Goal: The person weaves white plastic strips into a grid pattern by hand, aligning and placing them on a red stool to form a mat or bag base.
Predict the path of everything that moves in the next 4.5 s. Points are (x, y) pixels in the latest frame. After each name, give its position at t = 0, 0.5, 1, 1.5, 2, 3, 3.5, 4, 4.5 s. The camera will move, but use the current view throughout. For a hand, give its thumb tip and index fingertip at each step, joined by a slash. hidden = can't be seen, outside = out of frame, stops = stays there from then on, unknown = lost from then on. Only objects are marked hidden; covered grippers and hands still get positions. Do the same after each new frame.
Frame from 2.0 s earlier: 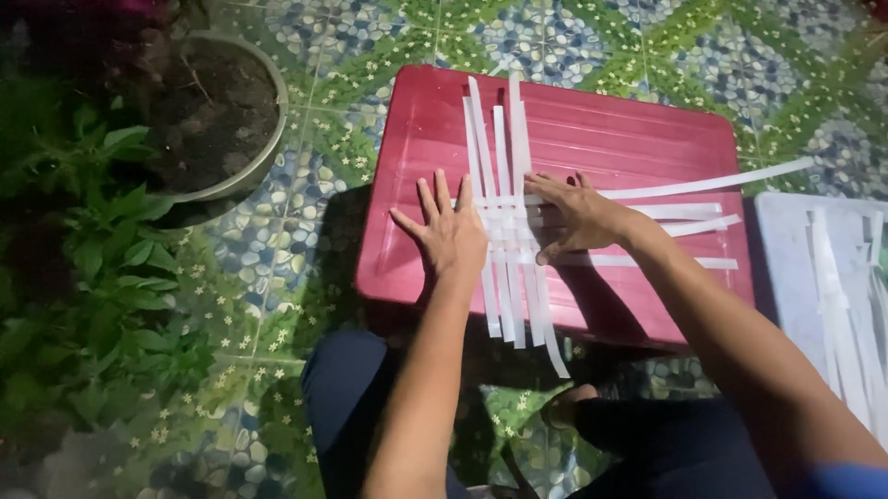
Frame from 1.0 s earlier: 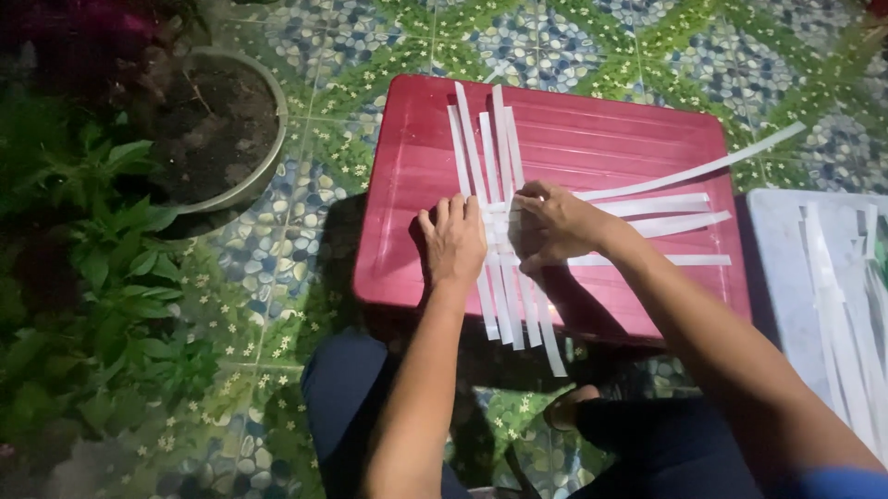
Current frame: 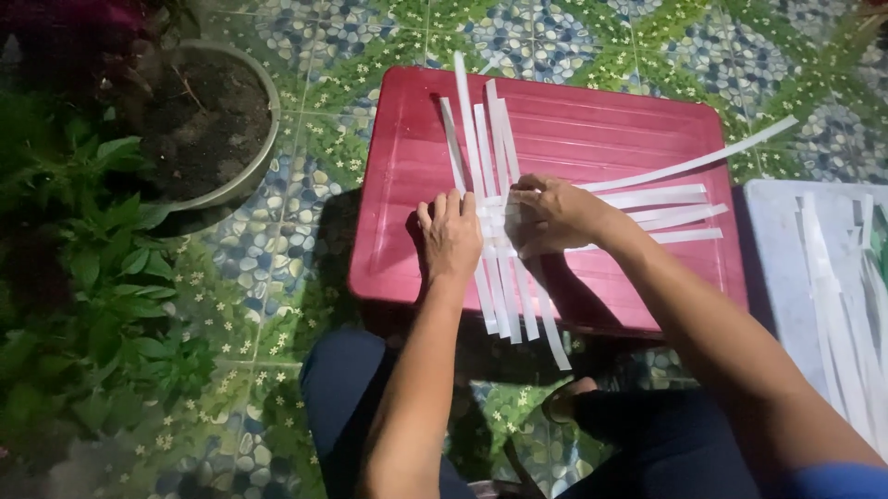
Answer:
left hand: (467, 212)/(470, 202) (477, 216)/(483, 190) (482, 213)/(478, 180) (494, 215)/(494, 179) (469, 210)/(443, 177) (461, 215)/(450, 183) (459, 214)/(449, 180) (460, 215)/(453, 178) (458, 215)/(442, 179)
right hand: (519, 260)/(506, 200) (522, 258)/(509, 195) (513, 265)/(500, 193) (514, 264)/(500, 195) (503, 265)/(495, 196) (482, 281)/(452, 182) (475, 284)/(452, 186) (472, 283)/(456, 189) (479, 281)/(455, 195)

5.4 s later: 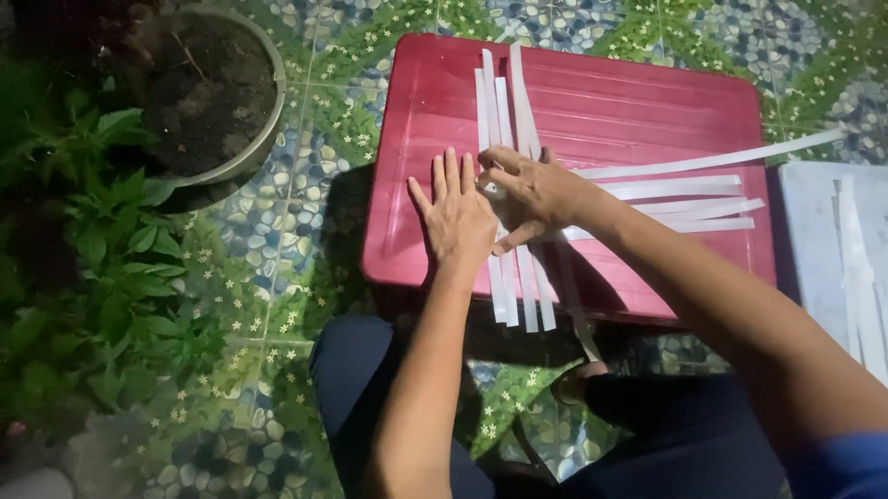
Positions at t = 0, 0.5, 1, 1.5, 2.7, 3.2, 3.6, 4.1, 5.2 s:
left hand: (475, 194)/(468, 154) (475, 195)/(468, 155) (479, 192)/(477, 158) (531, 210)/(528, 164) (516, 258)/(510, 242) (518, 276)/(511, 258) (519, 280)/(511, 262) (517, 274)/(514, 258) (542, 227)/(511, 201)
right hand: (496, 254)/(490, 185) (502, 250)/(493, 190) (495, 259)/(490, 169) (521, 260)/(542, 181) (503, 187)/(497, 171) (486, 189)/(480, 175) (511, 205)/(487, 171) (509, 196)/(490, 184) (522, 211)/(502, 186)

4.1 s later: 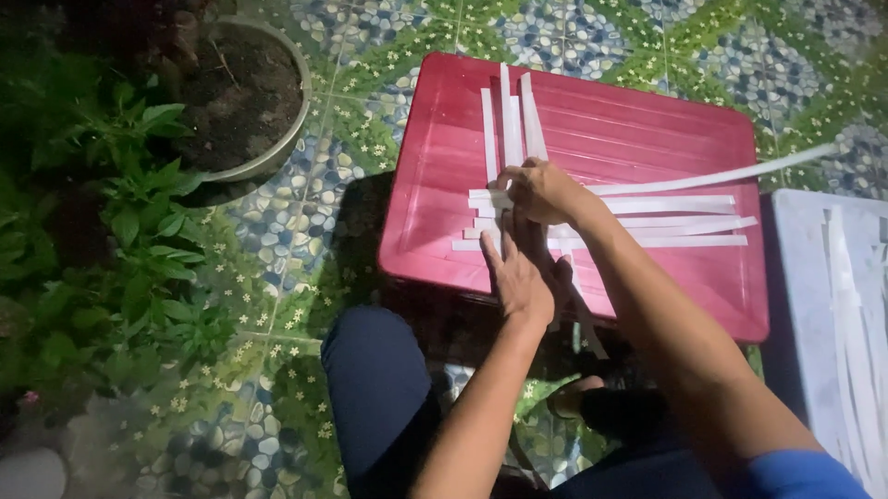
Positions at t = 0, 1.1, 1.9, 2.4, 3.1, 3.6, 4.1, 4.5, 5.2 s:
left hand: (526, 275)/(523, 261) (552, 231)/(525, 206) (482, 210)/(487, 175) (479, 207)/(476, 172) stops
right hand: (520, 205)/(503, 193) (532, 219)/(515, 194) (514, 262)/(511, 183) (499, 264)/(483, 173) (506, 267)/(491, 176) (508, 262)/(497, 191) (512, 261)/(494, 204) (510, 260)/(496, 207) (510, 263)/(506, 213)

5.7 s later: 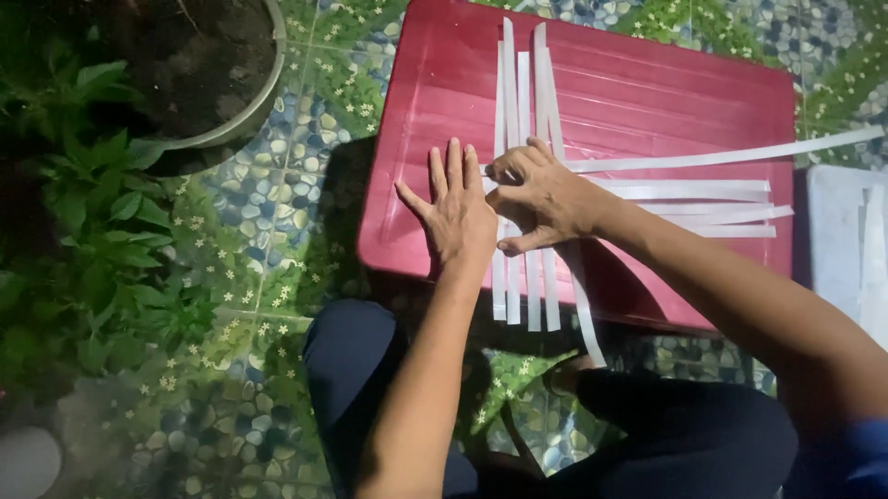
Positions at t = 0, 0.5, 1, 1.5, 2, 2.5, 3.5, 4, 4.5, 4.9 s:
woven white strip grid: (520, 201) (519, 200) (514, 202) (516, 204) (537, 200) (542, 207) (536, 205) (536, 204) (530, 207) (523, 205)
left hand: (474, 195)/(469, 148) (474, 197)/(468, 148) (472, 194)/(468, 147) (473, 193)/(470, 147) (473, 186)/(495, 149) (478, 196)/(481, 150) (479, 196)/(490, 150) stops
right hand: (501, 253)/(500, 208) (499, 252)/(489, 204) (501, 254)/(494, 206) (504, 252)/(493, 206) (551, 225)/(571, 162) (572, 249)/(567, 180) (552, 248)/(544, 178) (558, 248)/(538, 172) (554, 232)/(542, 173) (540, 245)/(533, 177)

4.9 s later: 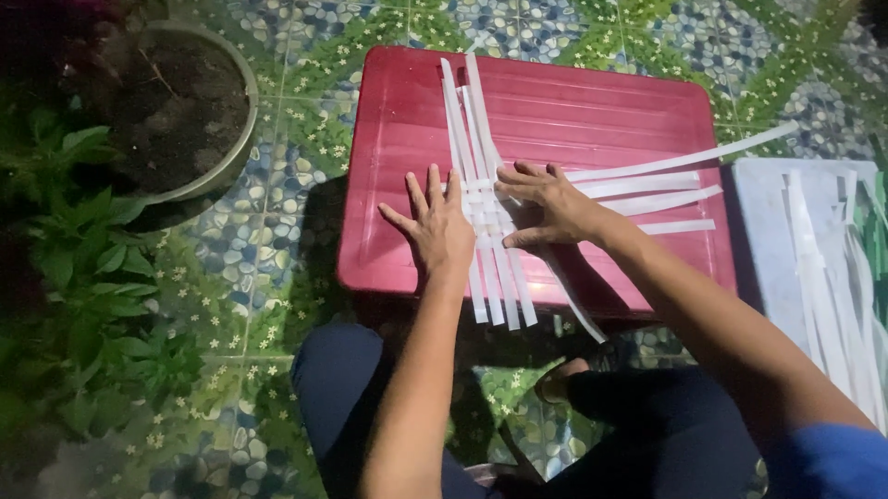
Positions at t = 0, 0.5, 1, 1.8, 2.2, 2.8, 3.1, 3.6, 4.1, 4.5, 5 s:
woven white strip grid: (484, 213) (480, 212) (483, 209) (494, 208) (507, 205) (590, 276) stops
left hand: (447, 212)/(452, 174) (450, 212)/(452, 173) (451, 211)/(453, 172) (449, 211)/(453, 173) (452, 211)/(457, 171) (324, 322)/(292, 276) (275, 384)/(232, 368) (343, 353)/(363, 332) (372, 348)/(387, 329) (373, 345)/(389, 327) (564, 278)/(576, 242)
right hand: (508, 251)/(495, 192) (523, 264)/(494, 183) (515, 267)/(492, 185) (531, 257)/(506, 167) (528, 256)/(512, 160) (566, 265)/(592, 193) (748, 286)/(759, 271) (843, 357)/(852, 355) outside outside outside

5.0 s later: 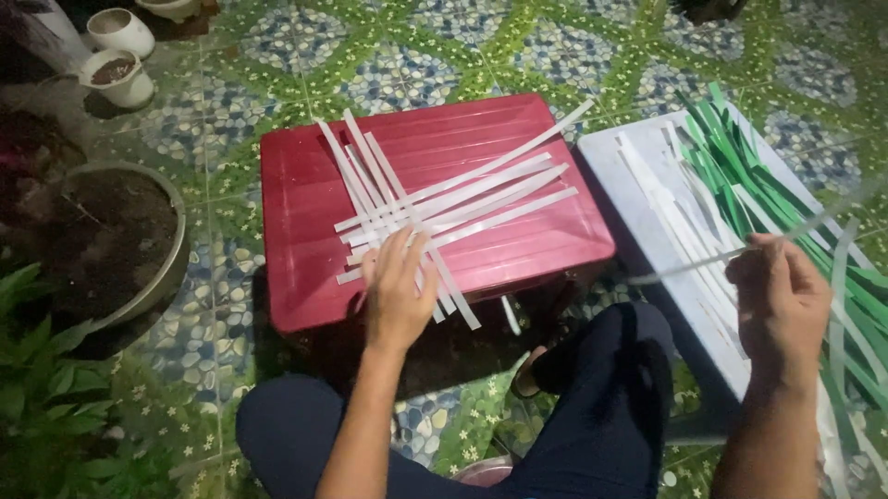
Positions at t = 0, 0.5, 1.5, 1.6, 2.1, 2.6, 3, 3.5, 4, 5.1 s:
single white plastic strip: (760, 245) (613, 258) (524, 291) (520, 291) (508, 290) (517, 278) (522, 267) (558, 239) (544, 240) (510, 326)
left hand: (430, 265)/(427, 234) (467, 241)/(466, 228) (458, 234)/(452, 234) (452, 233)/(450, 233) (441, 220)/(437, 230) (440, 234)/(445, 233) (441, 236)/(446, 231) (442, 237)/(445, 231) (441, 236)/(444, 229) (445, 242)/(453, 227)
right hand: (770, 244)/(749, 239) (615, 268)/(614, 277) (529, 305)/(524, 287) (522, 303)/(515, 287) (508, 302)/(501, 278) (518, 282)/(512, 269) (521, 266)/(520, 257) (561, 246)/(564, 234) (546, 246)/(548, 237) (460, 209)/(457, 205)

